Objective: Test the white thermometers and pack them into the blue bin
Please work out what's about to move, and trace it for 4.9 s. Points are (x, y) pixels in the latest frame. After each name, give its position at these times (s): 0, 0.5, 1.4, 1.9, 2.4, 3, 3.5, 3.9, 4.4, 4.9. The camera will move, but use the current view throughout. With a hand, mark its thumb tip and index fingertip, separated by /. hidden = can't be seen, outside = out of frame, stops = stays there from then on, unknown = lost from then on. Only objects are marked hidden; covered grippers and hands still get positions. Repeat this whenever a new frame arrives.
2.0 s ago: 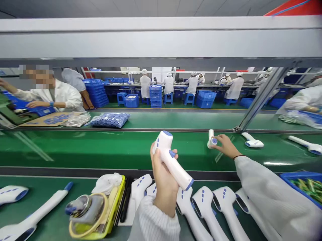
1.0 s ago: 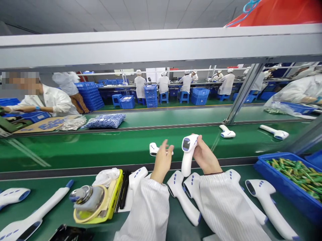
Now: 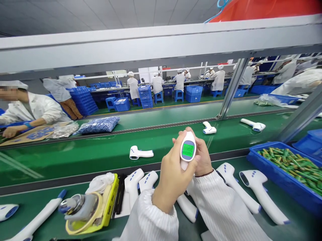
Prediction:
white thermometer with blue trim: (188, 149) (186, 149) (163, 148) (140, 147) (144, 143) (143, 144) (159, 146) (160, 151) (150, 149) (150, 149)
white thermometer with blue trim: (209, 129) (209, 129) (209, 129) (209, 129) (209, 129) (161, 130) (180, 146) (169, 146) (169, 143) (179, 147)
left hand: (196, 157)/(187, 132) (196, 155)/(184, 131) (155, 139)/(154, 130) (131, 143)/(134, 137) (133, 138)/(129, 134) (138, 136)/(136, 132) (160, 139)/(152, 129) (163, 146)/(155, 143) (186, 147)/(177, 131) (193, 153)/(184, 131)
right hand: (191, 136)/(187, 131) (191, 139)/(186, 130) (166, 157)/(165, 138) (161, 157)/(156, 156) (154, 134)/(155, 131) (176, 126)/(178, 125) (197, 131)/(194, 129) (186, 131)/(185, 128) (185, 133)/(180, 128) (190, 135)/(187, 131)

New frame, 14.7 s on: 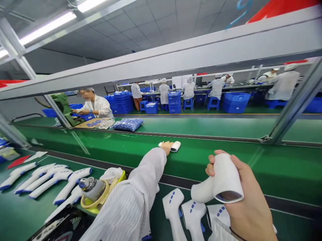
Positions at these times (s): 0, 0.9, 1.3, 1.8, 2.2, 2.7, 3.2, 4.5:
white thermometer with blue trim: (220, 181) (213, 185) (186, 185) (186, 184) (187, 181) (186, 183) (186, 184) (132, 157)
white thermometer with blue trim: (171, 146) outside outside hidden hidden hidden hidden outside
left hand: (177, 149)/(176, 145) (154, 240)/(154, 202) outside/(161, 231) (194, 212)/(185, 161) (190, 201)/(183, 157) (190, 207)/(183, 159) (189, 208)/(181, 160) (125, 148)/(132, 145)
right hand: (224, 153)/(217, 153) (223, 159)/(214, 155) (198, 158)/(190, 153) (198, 161)/(184, 156) (190, 163)/(187, 152) (189, 165)/(187, 155) (188, 174)/(186, 155) (139, 179)/(132, 179)

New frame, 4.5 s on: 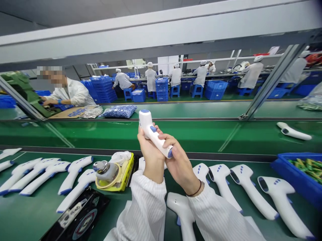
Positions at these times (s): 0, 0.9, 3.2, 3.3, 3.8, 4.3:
white thermometer with blue trim: (153, 133) (161, 132) (20, 235) stops
white thermometer with blue trim: hidden (180, 166) (208, 149) (206, 139) (200, 142) (203, 144)
left hand: (143, 127)/(150, 124) (151, 126)/(147, 119) (235, 154)/(213, 118) (233, 152)/(213, 120) (219, 149)/(200, 122) (218, 152)/(207, 123)
right hand: (173, 147)/(167, 148) (181, 149)/(180, 151) unknown

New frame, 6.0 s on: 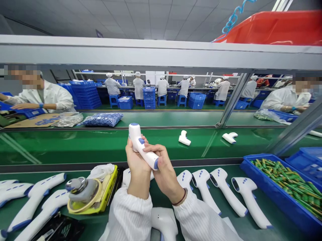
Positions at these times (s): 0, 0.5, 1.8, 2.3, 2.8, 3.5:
white thermometer with blue trim: (142, 146) (137, 142) (39, 162) hidden hidden hidden
white thermometer with blue trim: (184, 139) (175, 135) hidden hidden (176, 149) (173, 154)
left hand: (134, 138)/(139, 136) (128, 137)/(125, 133) (100, 132)/(92, 112) unknown
right hand: (160, 158)/(153, 154) (167, 137)/(168, 135) unknown

